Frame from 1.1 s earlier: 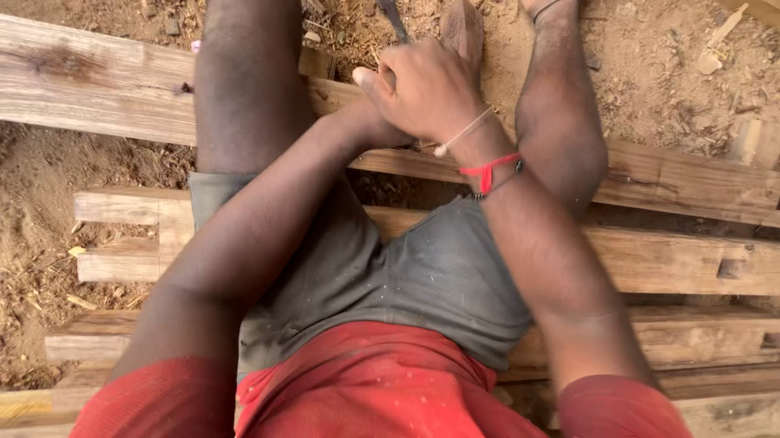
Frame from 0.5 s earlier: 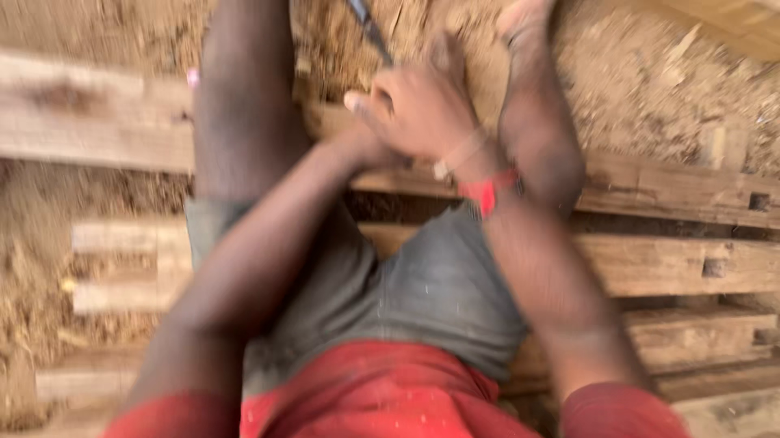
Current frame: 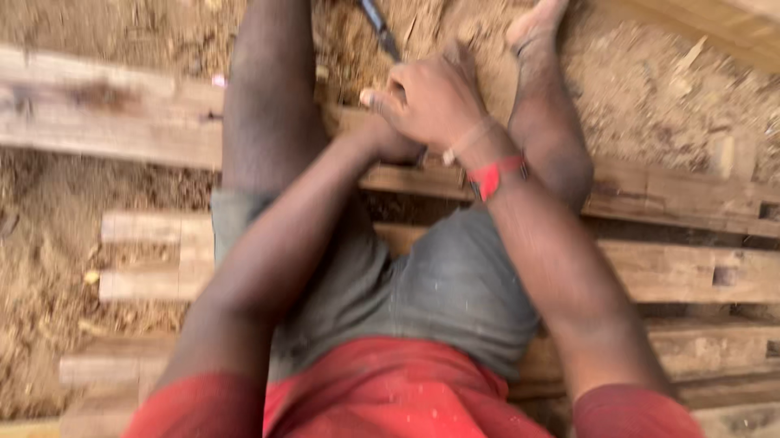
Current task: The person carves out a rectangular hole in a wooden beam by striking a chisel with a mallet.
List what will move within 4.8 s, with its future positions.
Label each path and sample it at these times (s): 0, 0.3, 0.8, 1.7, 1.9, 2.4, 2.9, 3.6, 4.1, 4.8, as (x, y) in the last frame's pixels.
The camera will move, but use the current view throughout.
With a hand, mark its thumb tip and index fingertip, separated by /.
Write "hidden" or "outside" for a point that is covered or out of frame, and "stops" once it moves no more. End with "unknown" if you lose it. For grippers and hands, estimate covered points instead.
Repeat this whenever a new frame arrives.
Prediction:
metal chisel: hidden (410, 97) hidden hidden (402, 85) (397, 88) (406, 81) (428, 87) (422, 84) hidden
left hand: (431, 139)/(439, 126) (430, 144)/(443, 122) (437, 128)/(442, 115) (444, 137)/(457, 112) (444, 136)/(456, 115) (456, 143)/(463, 120) (456, 137)/(467, 109) (453, 149)/(466, 119) (449, 152)/(462, 116) (430, 142)/(439, 129)
right hand: (367, 87)/(401, 96) (373, 88)/(400, 91) (366, 82)/(402, 93) (368, 91)/(402, 96) (370, 80)/(403, 89) (378, 77)/(408, 83) (384, 61)/(412, 76) (385, 78)/(414, 90) (379, 78)/(407, 91) (361, 65)/(391, 82)

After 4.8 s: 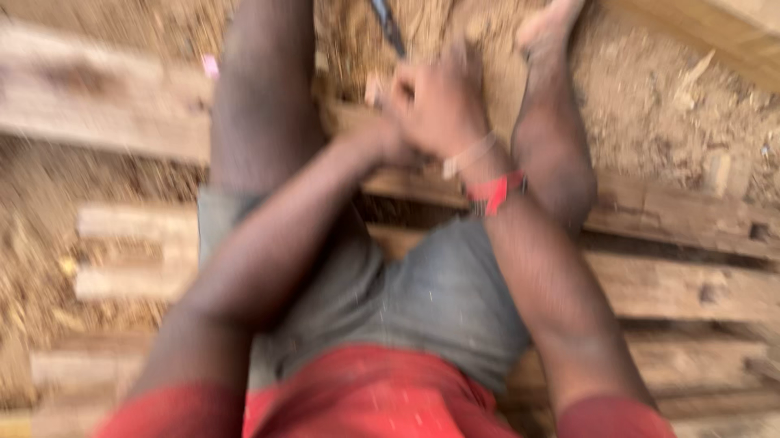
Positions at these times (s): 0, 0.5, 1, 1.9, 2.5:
metal chisel: hidden hidden hidden (402, 74) (418, 71)
left hand: (432, 138)/(443, 124) (430, 130)/(446, 103) stops

